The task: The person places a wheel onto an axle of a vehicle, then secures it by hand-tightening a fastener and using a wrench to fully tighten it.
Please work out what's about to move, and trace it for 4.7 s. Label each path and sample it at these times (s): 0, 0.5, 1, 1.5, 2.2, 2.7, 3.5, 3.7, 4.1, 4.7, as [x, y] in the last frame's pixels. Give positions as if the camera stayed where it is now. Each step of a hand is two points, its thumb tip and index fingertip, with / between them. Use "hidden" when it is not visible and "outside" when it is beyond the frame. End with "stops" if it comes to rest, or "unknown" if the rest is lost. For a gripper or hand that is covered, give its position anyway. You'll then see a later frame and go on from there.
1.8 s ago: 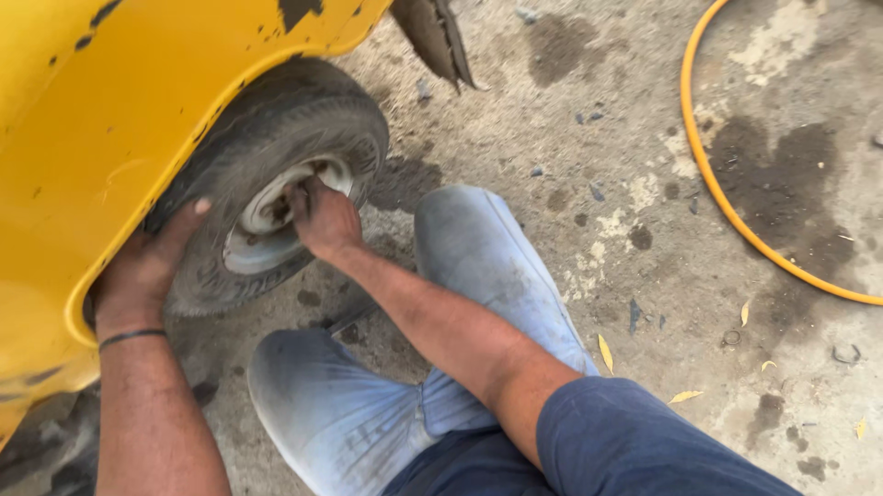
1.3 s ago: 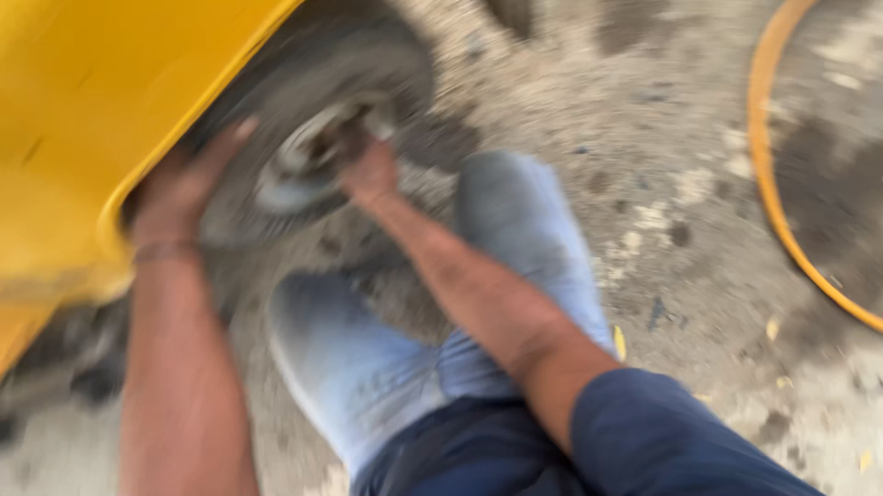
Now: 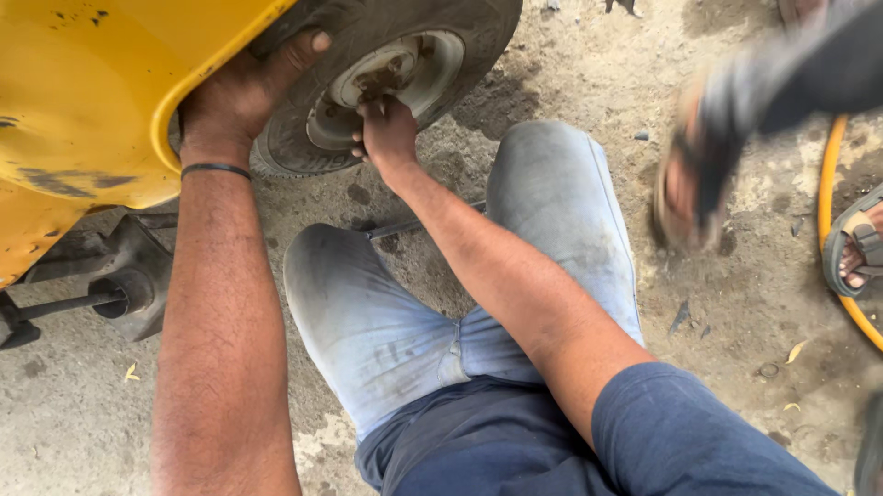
wheel with black tire and white rim: [386, 77] [368, 81] [364, 70] [368, 79] [369, 70] [357, 62] [371, 58] [371, 58] [371, 58] [342, 55]
long metal socket wrench: [411, 225] [411, 225] [412, 216] [374, 197] [335, 165] [333, 186] [269, 213] [243, 149] [395, 79] [497, 31]
left hand: [323, 60]/[265, 7] [321, 59]/[265, 17] [319, 56]/[274, 12] [313, 64]/[262, 46] [337, 84]/[237, 58] [300, 110]/[198, 95] [334, 165]/[314, 153] [294, 102]/[318, 121] [407, 17]/[395, 23] [373, 51]/outside
right hand: [364, 104]/[367, 97] [409, 175]/[424, 183] [460, 199]/[473, 211] [424, 134]/[424, 129] [384, 75]/[381, 98] [374, 66]/[383, 97] [413, 66]/[379, 80] [423, 60]/[383, 78] [428, 56]/[389, 63] outside

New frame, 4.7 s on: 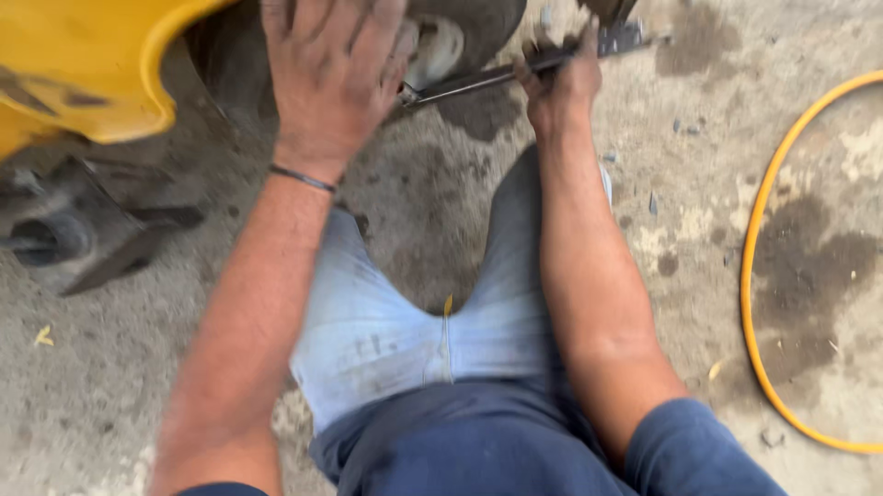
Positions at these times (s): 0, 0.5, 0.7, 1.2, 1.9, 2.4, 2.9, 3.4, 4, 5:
wheel with black tire and white rim: [379, 48] [365, 63] [372, 66] [363, 77] [362, 69] [362, 81] [347, 71] [332, 62] stops
long metal socket wrench: [521, 68] [508, 98] [508, 107] [461, 146] [469, 185] [475, 190] [438, 173] [459, 145] [477, 32] [460, 110]
left hand: [402, 52]/outside [307, 108]/[224, 79] [312, 133]/[216, 131] [352, 71]/[279, 35] [368, 49]/[359, 34] [311, 90]/[257, 69] unknown
right hand: [596, 28]/[567, 40] [522, 63]/[522, 79] [518, 73]/[517, 86] [466, 128]/[450, 138] [454, 163]/[449, 180] [459, 170]/[454, 180] [448, 193]/[438, 188] [515, 185]/[489, 173] outside [439, 105]/[454, 137]

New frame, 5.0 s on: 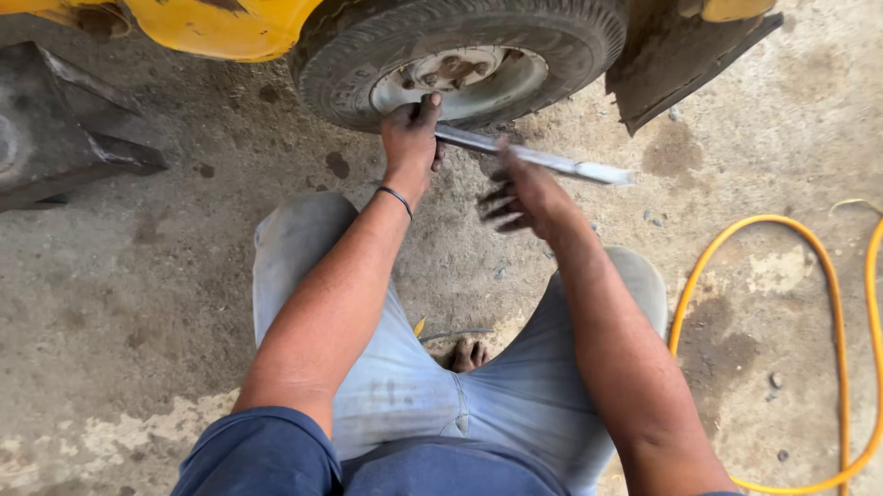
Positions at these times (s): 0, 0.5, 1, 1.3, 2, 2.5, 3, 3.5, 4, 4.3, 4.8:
long metal socket wrench: [524, 156] [595, 86] [494, 150] [568, 119] [477, 139] [576, 122] [551, 118] [531, 146] [579, 74] [595, 86] [577, 95]
left hand: [439, 95]/[441, 118] [429, 87]/[440, 101] [451, 99]/[441, 109] [440, 88]/[440, 107] [442, 98]/[428, 98] [436, 94]/[440, 106] [438, 91]/[437, 105] [443, 101]/[437, 121] [429, 87]/[442, 102] stops
right hand: [513, 145]/[507, 177] [554, 94]/[555, 95] [498, 146]/[482, 182] [547, 108]/[530, 117] [485, 138]/[474, 158] [546, 105]/[536, 113] [519, 113]/[509, 120] [532, 123]/[514, 139] [525, 94]/[548, 74] [526, 97]/[550, 72] [552, 97]/[537, 110]

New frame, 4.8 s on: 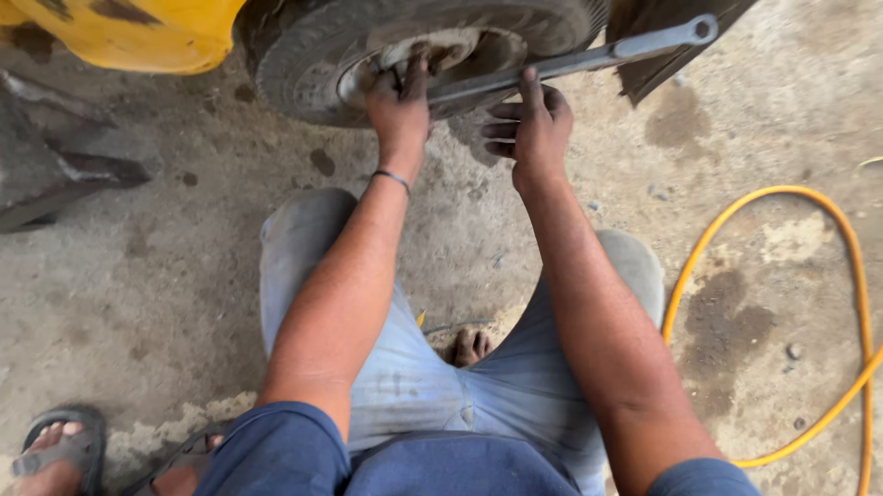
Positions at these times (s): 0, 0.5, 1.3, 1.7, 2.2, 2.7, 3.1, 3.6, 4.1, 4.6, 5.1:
long metal socket wrench: [568, 65] [551, 87] [630, 63] [632, 53] [517, 110] [654, 40] [603, 80] [588, 39] [582, 45] [642, 51] [593, 99]
left hand: [422, 58]/[423, 85] [424, 72]/[423, 99] [461, 70]/[466, 87] [454, 68]/[473, 76] [476, 76]/[460, 91] [460, 64]/[479, 81] [477, 68]/[470, 85] [457, 62]/[479, 79] [458, 59]/[469, 75] [476, 51]/[473, 73] [473, 65]/[465, 57]
right hand: [540, 69]/[526, 85] [661, 54]/[623, 74] [783, 22]/[736, 39] [743, 27]/[737, 20] [538, 110]/[515, 119] [569, 60]/[581, 55] [590, 70]/[573, 82] [548, 45]/[563, 38] [673, 15]/[671, 28] outside [777, 14]/[776, 16]

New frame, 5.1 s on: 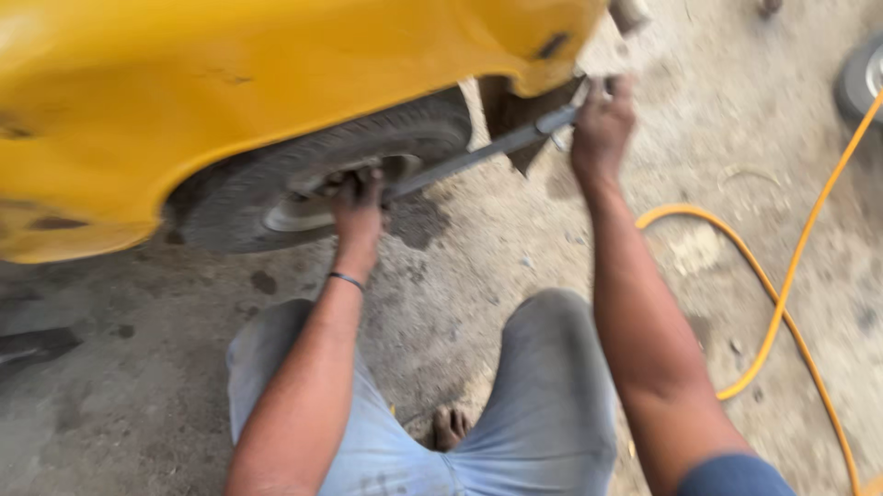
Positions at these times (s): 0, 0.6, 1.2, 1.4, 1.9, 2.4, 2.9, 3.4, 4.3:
long metal socket wrench: [490, 149] [506, 98] [480, 130] [469, 143] [454, 149] [507, 81] [482, 136] [419, 192] [496, 117]
left hand: [376, 146]/[369, 140] [358, 151]/[371, 169] [348, 144]/[362, 166] [353, 146]/[361, 172] [363, 150]/[368, 176] [340, 145]/[362, 173] [354, 134]/[361, 153] [359, 149]/[354, 161] [338, 150]/[355, 176]
right hand: [609, 50]/[611, 50] [613, 42]/[627, 16] [584, 77]/[571, 87] [557, 112]/[540, 123] [550, 107]/[537, 113] [556, 85]/[634, 20] [654, 74]/[700, 63] [475, 176]/[483, 142] [458, 136]/[467, 126]

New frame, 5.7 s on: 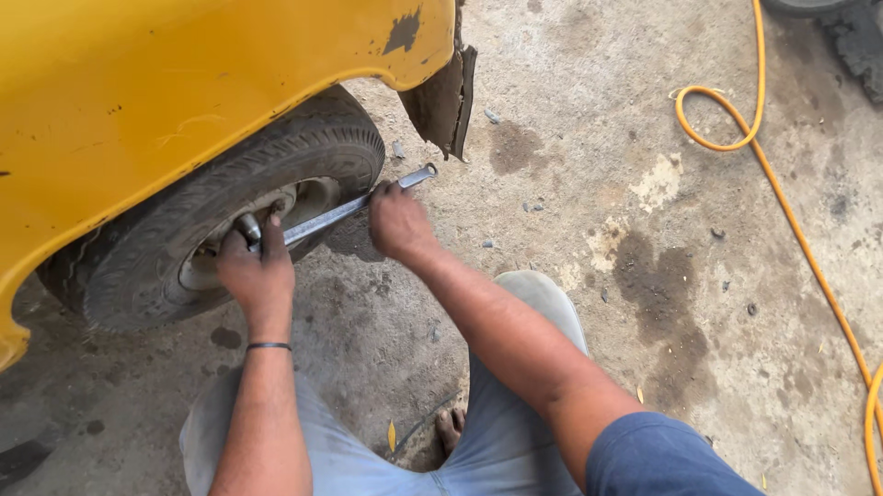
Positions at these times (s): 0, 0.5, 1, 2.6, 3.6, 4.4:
long metal socket wrench: [338, 214] [362, 215] [383, 157] [380, 133] [371, 143] [385, 130]
left hand: [275, 212]/[262, 222] [285, 218]/[277, 223] [270, 233]/[282, 246] [262, 220]/[279, 232] [260, 216]/[275, 231] [281, 226]/[287, 228]
right hand: [384, 211]/[385, 199] [381, 219]/[399, 190] [377, 166]/[384, 137] [492, 14]/[499, 36] [458, 40]/[456, 54] [468, 66]/[466, 76]

